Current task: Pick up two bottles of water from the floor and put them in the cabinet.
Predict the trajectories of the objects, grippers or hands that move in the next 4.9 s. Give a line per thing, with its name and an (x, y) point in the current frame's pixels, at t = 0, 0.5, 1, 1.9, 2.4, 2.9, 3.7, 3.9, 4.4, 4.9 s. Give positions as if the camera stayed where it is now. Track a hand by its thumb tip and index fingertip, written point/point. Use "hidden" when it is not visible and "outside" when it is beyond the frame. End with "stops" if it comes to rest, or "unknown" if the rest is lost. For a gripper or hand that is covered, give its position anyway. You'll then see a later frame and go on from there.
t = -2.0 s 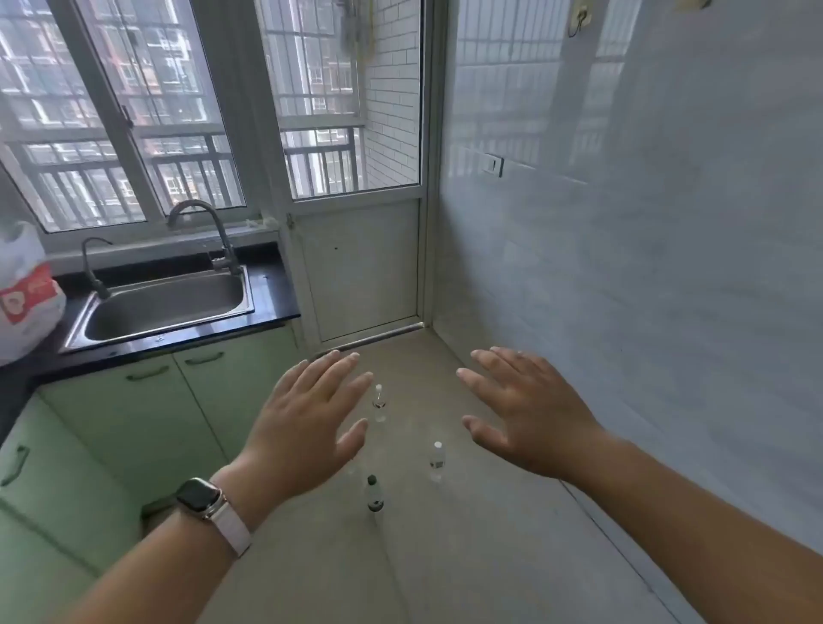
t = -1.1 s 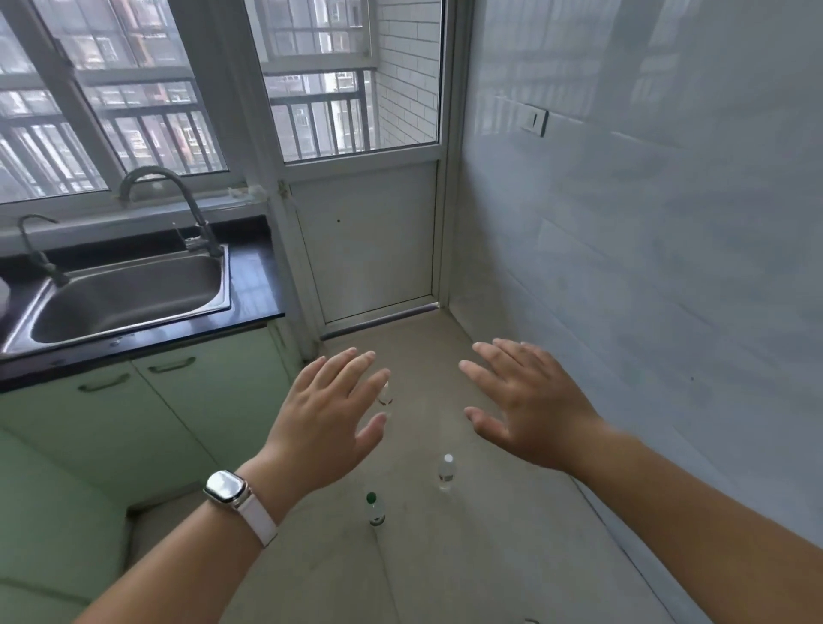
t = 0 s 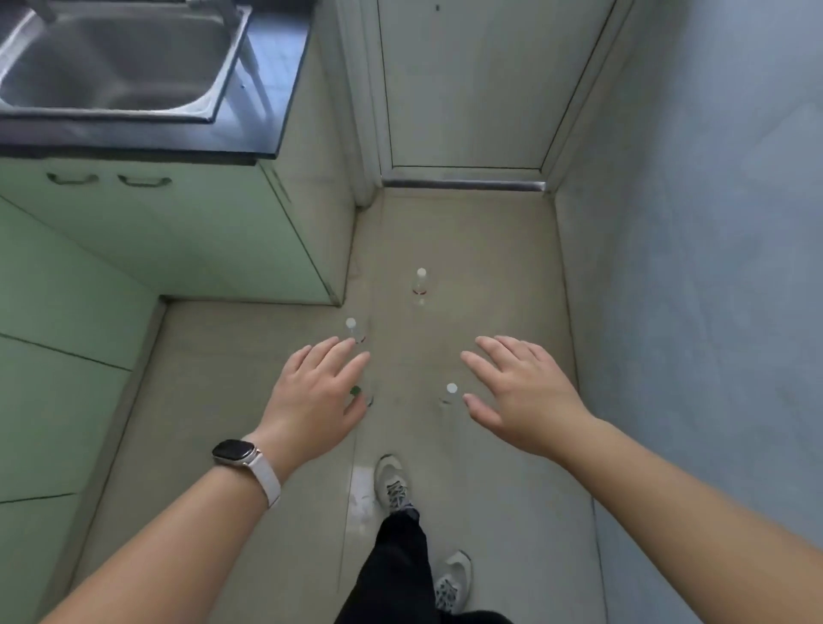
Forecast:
green-capped water bottle: (363, 395) (363, 395) (363, 395) (361, 394) (364, 383) (329, 330) (127, 230) (126, 218) (141, 220) outside
white-capped water bottle with red label: (449, 396) (449, 396) (449, 396) (446, 392) (433, 370) (404, 307) (271, 187) (258, 140) (286, 57) (41, 396)
left hand: (358, 397)/(355, 369) (371, 379)/(361, 363) (379, 402)/(359, 395) (371, 396)/(355, 389) (374, 387)/(359, 377) (348, 334)/(320, 312) (160, 237)/(101, 181) (155, 210)/(95, 166) (190, 205)/(104, 158) outside
right hand: (471, 396)/(474, 364) (455, 373)/(459, 351) (451, 393)/(455, 365) (444, 402)/(448, 383) (430, 381)/(434, 357) (402, 322)/(405, 289) (262, 211)/(280, 167) (254, 163)/(255, 100) (272, 68)/(246, 8) outside

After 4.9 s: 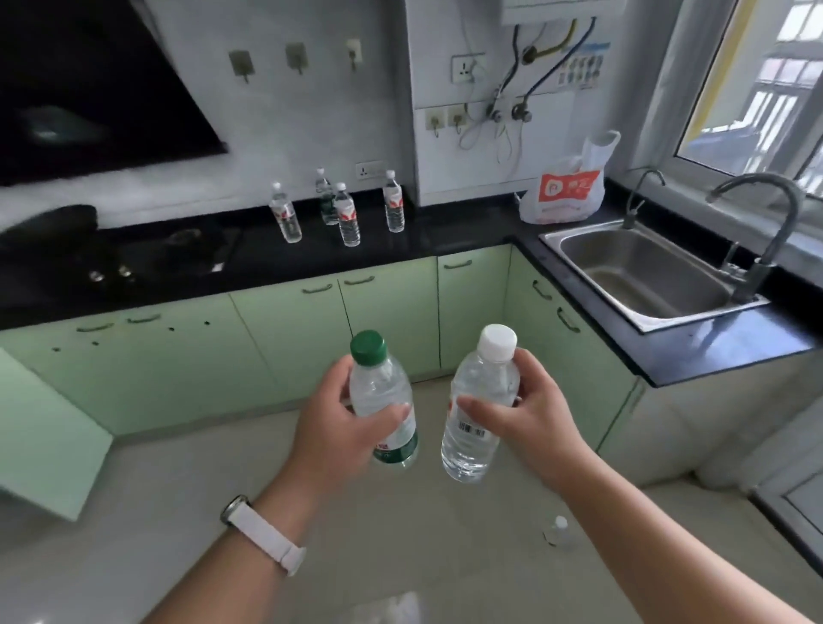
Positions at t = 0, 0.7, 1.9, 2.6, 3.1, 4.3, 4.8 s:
green-capped water bottle: (383, 401) outside outside outside outside outside outside
white-capped water bottle with red label: (480, 403) (131, 447) (4, 360) outside outside outside outside
left hand: (410, 409)/(391, 373) (5, 494)/outside outside outside outside outside outside
right hand: (462, 405)/(479, 366) (92, 457)/(114, 412) outside outside outside outside outside

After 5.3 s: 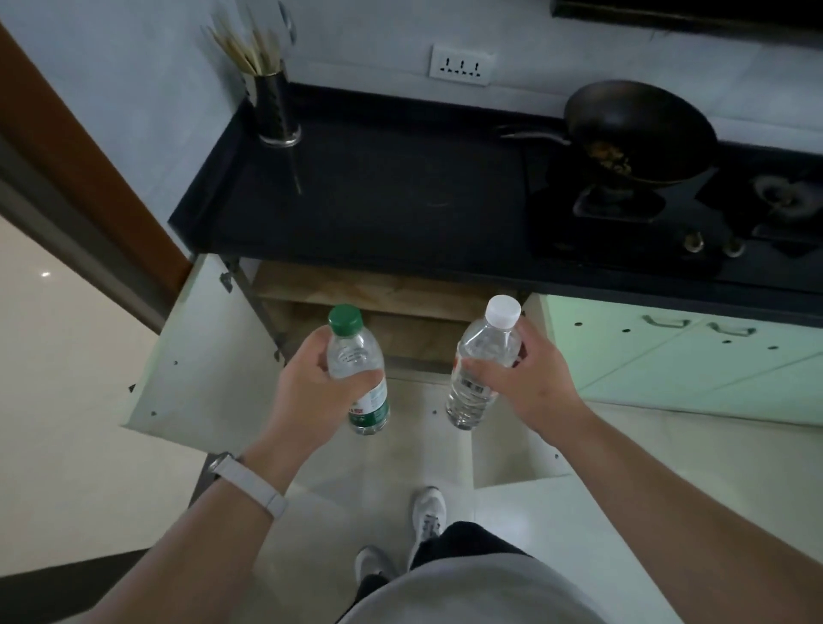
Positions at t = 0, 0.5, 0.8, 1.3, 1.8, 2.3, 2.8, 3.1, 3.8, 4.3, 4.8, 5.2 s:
green-capped water bottle: (358, 372) (375, 309) (381, 292) (336, 257) (335, 282) (372, 326) (381, 312) (385, 285) (390, 272) (390, 267) (383, 251) (382, 252)
white-capped water bottle with red label: (482, 364) (478, 318) (480, 304) (423, 272) (408, 278) (416, 330) (421, 318) (423, 293) (426, 282) (421, 274) (415, 257) (413, 257)
left hand: (378, 376)/(358, 342) (387, 320)/(365, 287) (391, 309)/(371, 278) (355, 285)/(343, 264) (350, 311)/(343, 291) (381, 339)/(376, 320) (389, 312)/(385, 297) (395, 281)/(388, 264) (399, 285)/(389, 265) (398, 291)/(387, 270) (391, 272)/(380, 251) (391, 276)/(381, 254)
right hand: (464, 360)/(487, 325) (455, 325)/(474, 298) (456, 316)/(475, 290) (415, 290)/(436, 274) (408, 300)/(426, 284) (413, 336)/(429, 322) (417, 314)/(434, 299) (418, 283)/(436, 272) (411, 295)/(430, 282) (408, 295)/(425, 280) (402, 275)/(421, 260) (400, 275)/(410, 263)

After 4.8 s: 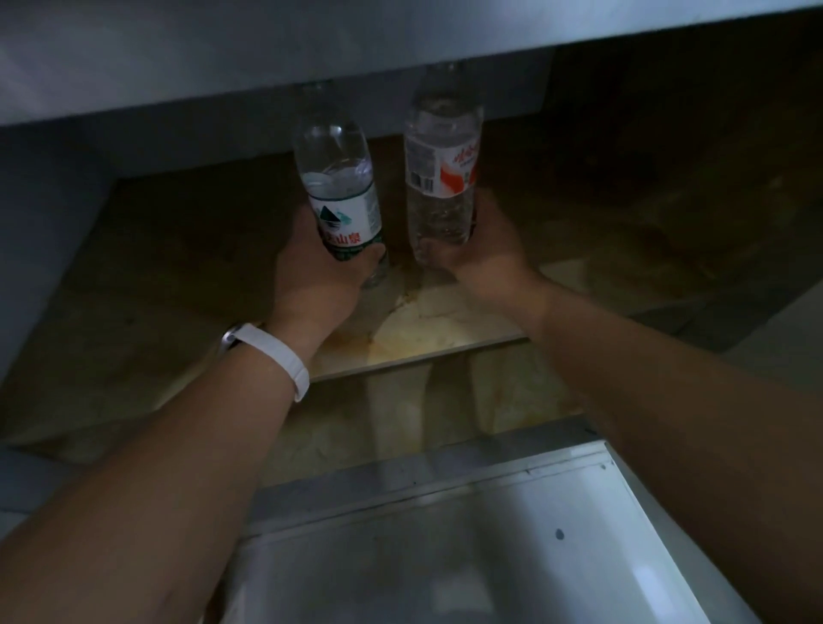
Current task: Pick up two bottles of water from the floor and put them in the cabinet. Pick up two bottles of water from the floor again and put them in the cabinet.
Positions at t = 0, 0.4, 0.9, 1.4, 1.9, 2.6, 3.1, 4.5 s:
white-capped water bottle with red label: (442, 165) (436, 164) (461, 174) (461, 174) hidden hidden hidden hidden
left hand: (384, 247)/(335, 202) (388, 258)/(341, 212) (415, 340)/(394, 269) (581, 392)/(548, 325) unknown
right hand: (416, 245)/(449, 194) (410, 245)/(425, 206) (490, 296)/(490, 246) (706, 371)/(681, 309) unknown

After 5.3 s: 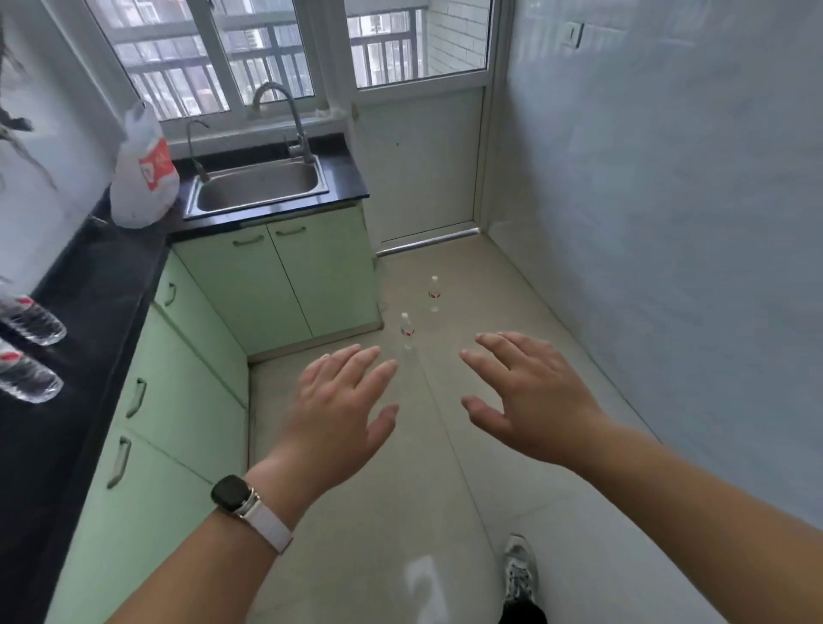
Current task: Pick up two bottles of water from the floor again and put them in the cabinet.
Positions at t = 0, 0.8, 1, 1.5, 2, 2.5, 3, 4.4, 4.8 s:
left hand: (388, 408)/(382, 370) (501, 244)/(489, 227) (498, 229)/(488, 215) (476, 182)/(471, 175) (453, 180)/(446, 176) (474, 168)/(464, 167) (466, 171)/(455, 173) (427, 268)/(416, 272) (421, 315)/(406, 322)
right hand: (471, 400)/(473, 359) (556, 228)/(550, 217) (547, 213)/(544, 203) (515, 174)/(517, 169) (485, 168)/(485, 165) (503, 155)/(497, 155) (490, 161)/(482, 164) (445, 245)/(438, 248) (442, 280)/(434, 275)

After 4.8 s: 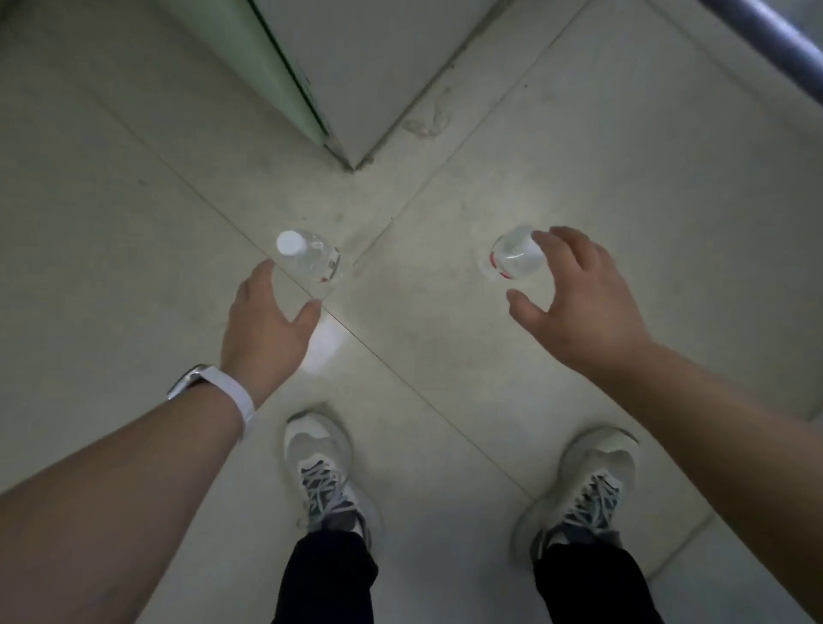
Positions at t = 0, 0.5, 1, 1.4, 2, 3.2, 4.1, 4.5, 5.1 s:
white-capped water bottle with red label: (310, 257) (307, 254) (333, 253) (356, 234) hidden hidden hidden hidden hidden
white-capped water bottle with red label: (517, 253) (520, 252) (519, 252) (544, 233) hidden hidden hidden hidden hidden
left hand: (316, 300)/(267, 262) (340, 269)/(291, 247) (358, 263)/(319, 241) (384, 252)/(342, 208) unknown
right hand: (514, 295)/(539, 238) (502, 277)/(543, 233) (497, 264)/(531, 235) (519, 253)/(565, 206) unknown

